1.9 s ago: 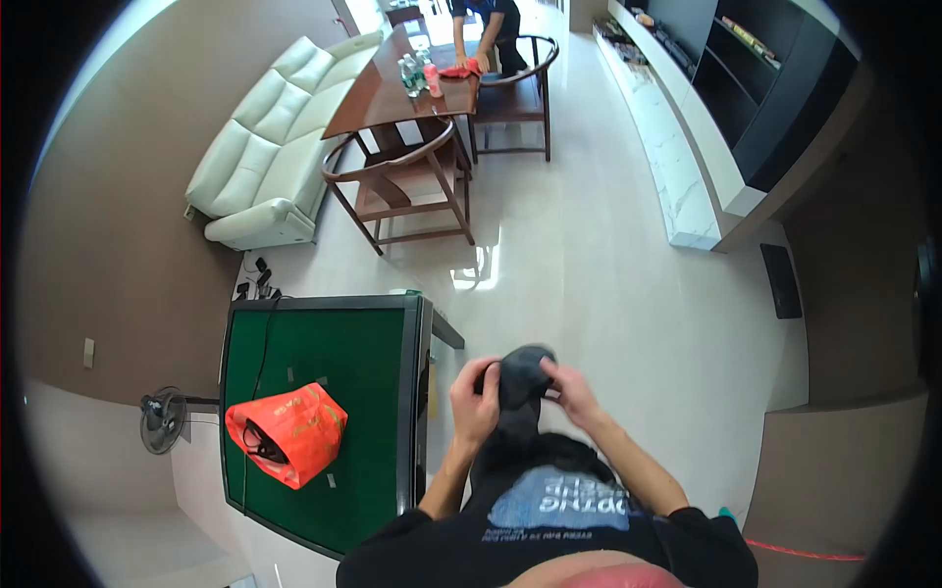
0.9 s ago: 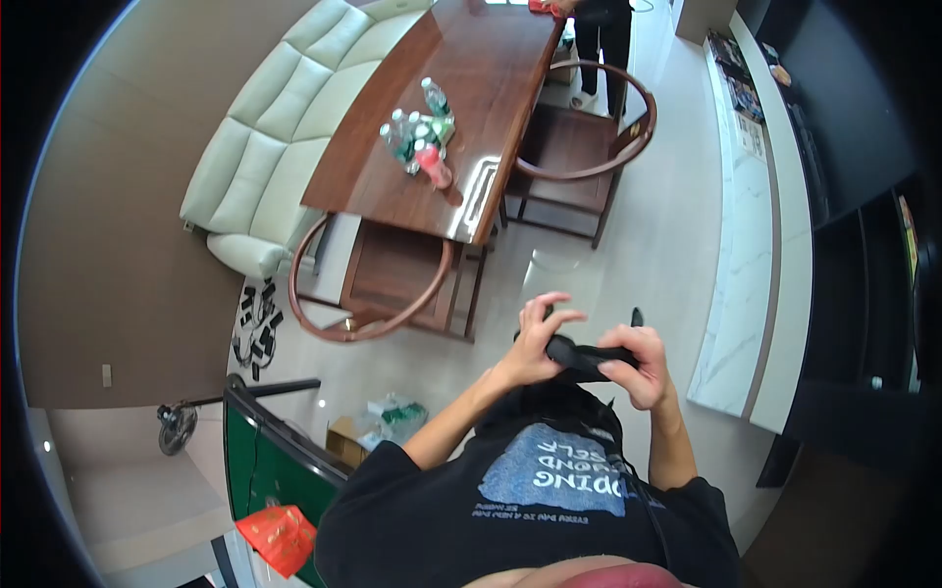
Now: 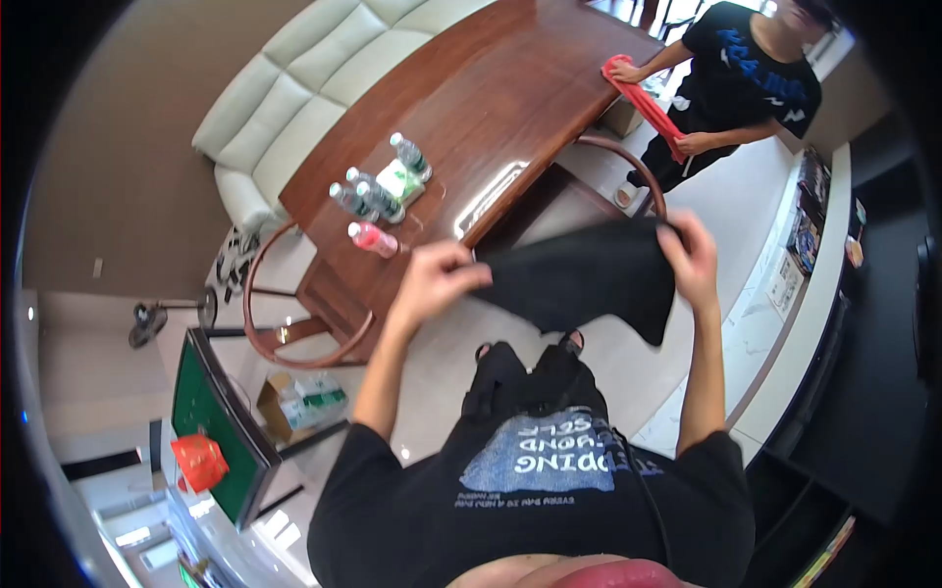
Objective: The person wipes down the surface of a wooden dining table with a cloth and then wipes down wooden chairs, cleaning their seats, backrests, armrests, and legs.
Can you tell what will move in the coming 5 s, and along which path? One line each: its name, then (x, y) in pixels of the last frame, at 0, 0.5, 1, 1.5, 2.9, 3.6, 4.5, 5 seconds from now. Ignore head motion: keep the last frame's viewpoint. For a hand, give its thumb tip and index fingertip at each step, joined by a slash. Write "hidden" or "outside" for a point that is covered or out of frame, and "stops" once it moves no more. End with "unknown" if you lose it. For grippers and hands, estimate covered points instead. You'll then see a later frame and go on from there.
dark gray cleaning cloth with purple underside: (581, 276) (503, 146) (503, 146) (503, 146) (508, 138) (550, 94) (574, 79) (633, 41)
left hand: (486, 274)/(469, 274) (496, 205)/(484, 189) (458, 386)/(455, 385) (529, 303)/(524, 315) (512, 136)/(491, 134) (548, 105)/(528, 103) (581, 85)/(561, 80) (638, 38)/(626, 31)
right hand: (659, 233)/(659, 222) (568, 186)/(574, 171) (649, 329)/(659, 332) (666, 262)/(677, 258) (626, 137)/(626, 142) (572, 79)/(567, 68) (592, 76)/(581, 66) (643, 44)/(642, 36)

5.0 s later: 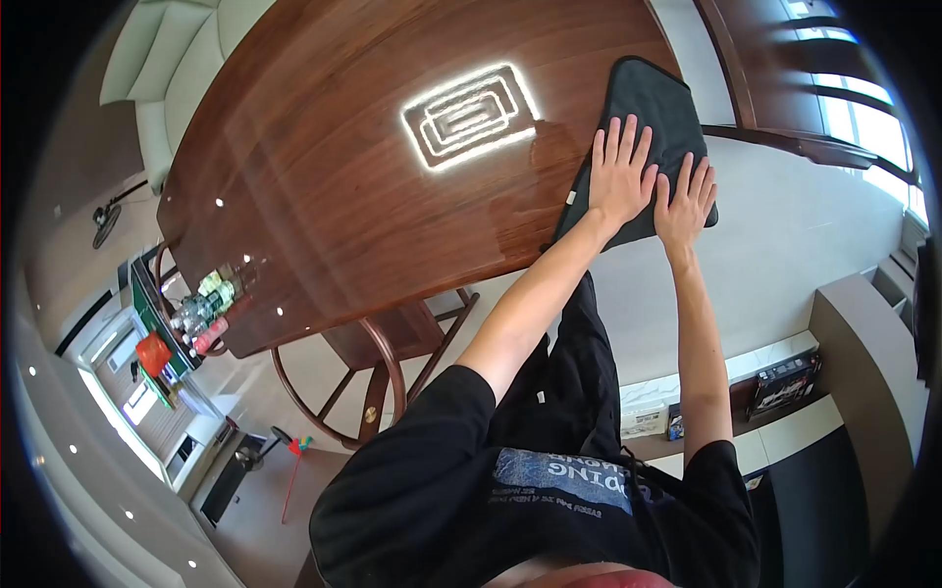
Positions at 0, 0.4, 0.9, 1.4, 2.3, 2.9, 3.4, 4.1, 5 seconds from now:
dark gray cleaning cloth with purple underside: (642, 154) (453, 169) (400, 178) (454, 126) outside (342, 147) (417, 211) (462, 256) (462, 256)
left hand: (650, 167)/(640, 127) (430, 171)/(399, 152) (383, 188)/(354, 173) (442, 123)/(414, 100) outside (345, 150)/(314, 142) (457, 116)/(429, 97) unknown
right hand: (655, 177)/(683, 154) (442, 170)/(444, 131) (391, 184)/(391, 146) (452, 118)/(464, 79) outside (349, 143)/(343, 115) (451, 90)/(444, 51) unknown

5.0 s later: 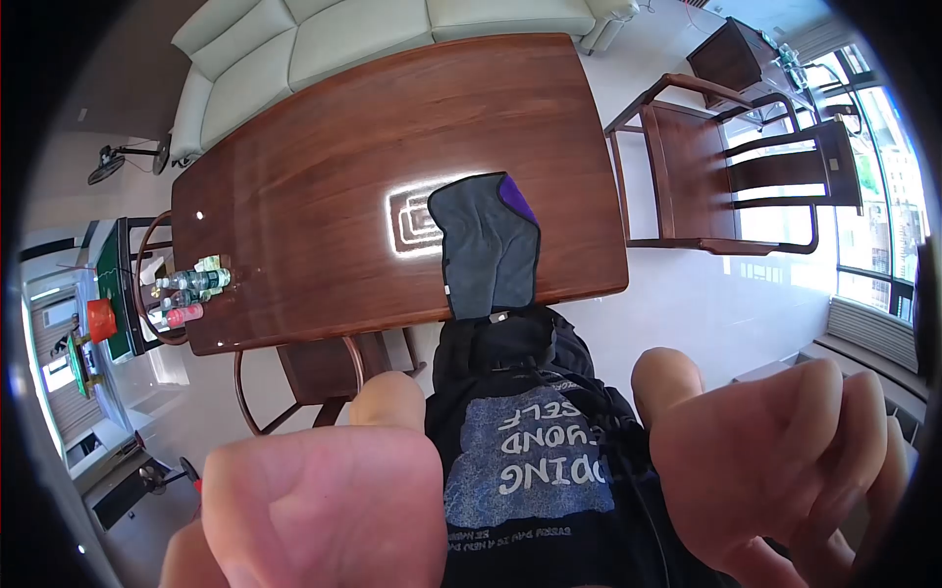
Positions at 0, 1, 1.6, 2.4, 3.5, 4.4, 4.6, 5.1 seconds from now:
dark gray cleaning cloth with purple underside: (487, 244) (480, 247) (524, 259) (572, 254) (564, 142) (556, 86) (561, 85) (541, 57)

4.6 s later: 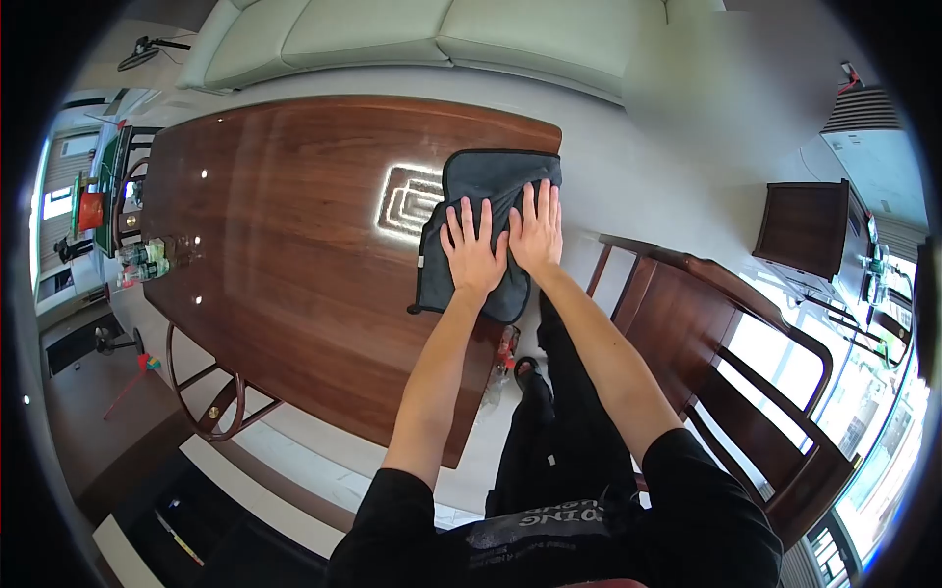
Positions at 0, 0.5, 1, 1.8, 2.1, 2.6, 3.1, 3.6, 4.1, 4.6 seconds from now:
dark gray cleaning cloth with purple underside: (490, 232) (489, 170) (483, 164) (421, 135) (366, 128) (285, 129) (229, 129) (192, 141) (163, 152) (155, 170)
left hand: (506, 236)/(488, 202) (509, 161)/(482, 130) (509, 160)/(481, 133) (428, 118)/(392, 124) (365, 110)/(335, 118) (282, 112)/(262, 121) (228, 117)/(214, 128) unknown
right hand: (513, 211)/(530, 184) (515, 142)/(529, 117) (515, 139)/(522, 111) (423, 113)/(424, 103) (357, 107)/(365, 100) (278, 105)/(287, 97) (226, 114)/(233, 105) (186, 127)/(193, 119) (160, 153)/(156, 149) (152, 173)/(146, 179)

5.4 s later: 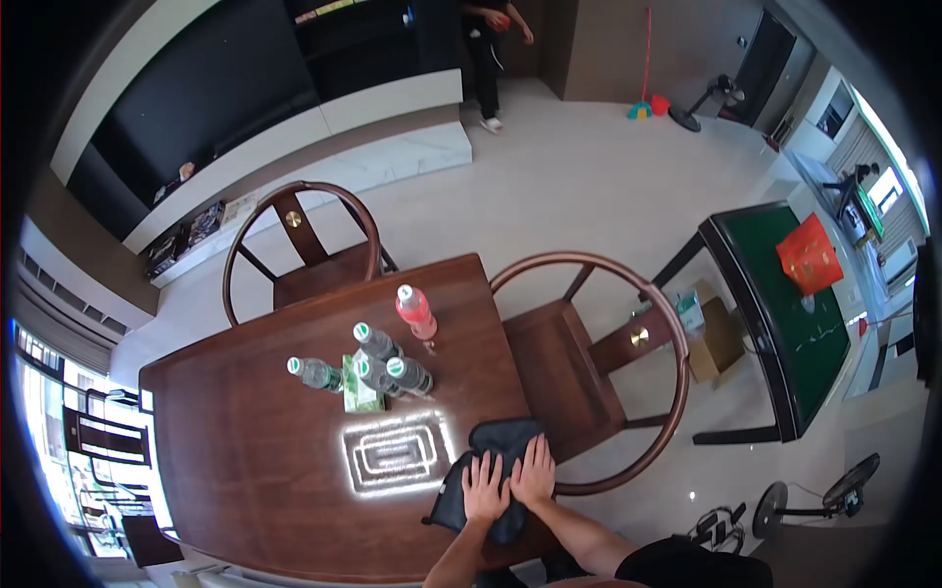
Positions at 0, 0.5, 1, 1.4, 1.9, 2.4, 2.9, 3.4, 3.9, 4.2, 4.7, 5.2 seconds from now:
dark gray cleaning cloth with purple underside: (495, 475) (489, 479) (476, 481) (363, 537) (299, 536) (273, 506) (245, 468) (226, 434) (217, 410) (171, 396) (152, 406) (179, 402)
left hand: (509, 481)/(500, 457) (507, 479)/(497, 457) (484, 491)/(462, 469) (356, 547)/(334, 538) (292, 538)/(273, 528) (273, 508)/(253, 495) (244, 470)/(231, 449) (224, 431)/(215, 409) (212, 405)/(204, 385) (166, 393)/(158, 382) (148, 403)/(140, 398) (179, 397)/(170, 388)

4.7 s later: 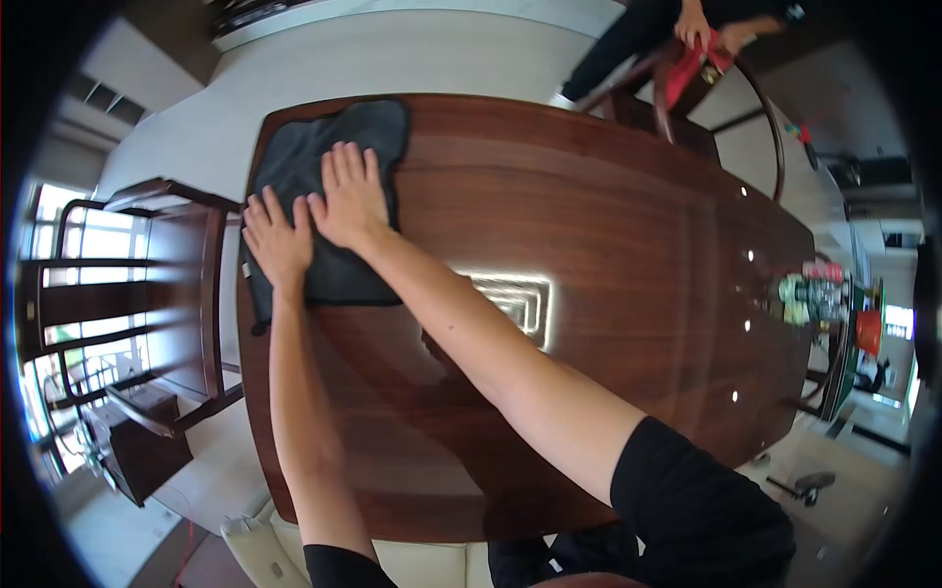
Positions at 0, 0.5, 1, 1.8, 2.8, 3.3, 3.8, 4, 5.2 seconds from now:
dark gray cleaning cloth with purple underside: (325, 210) (526, 221) (723, 252) (736, 378) (750, 264) (766, 230) (767, 217) (768, 214) (699, 321)
left hand: (302, 200)/(264, 187) (508, 206)/(475, 175) (719, 240)/(713, 208) (727, 382)/(734, 358) (748, 252)/(752, 228) (775, 213)/(769, 205) (773, 251)/(777, 219) (772, 253)/(775, 219) (689, 425)/(686, 399)
right hand: (310, 195)/(331, 148) (543, 222)/(553, 183) (737, 254)/(749, 238) (731, 393)/(741, 379) (756, 261)/(766, 253) (774, 220)/(782, 224) (786, 207)/(792, 216) (787, 207)/(793, 216) (685, 354)/(700, 326)

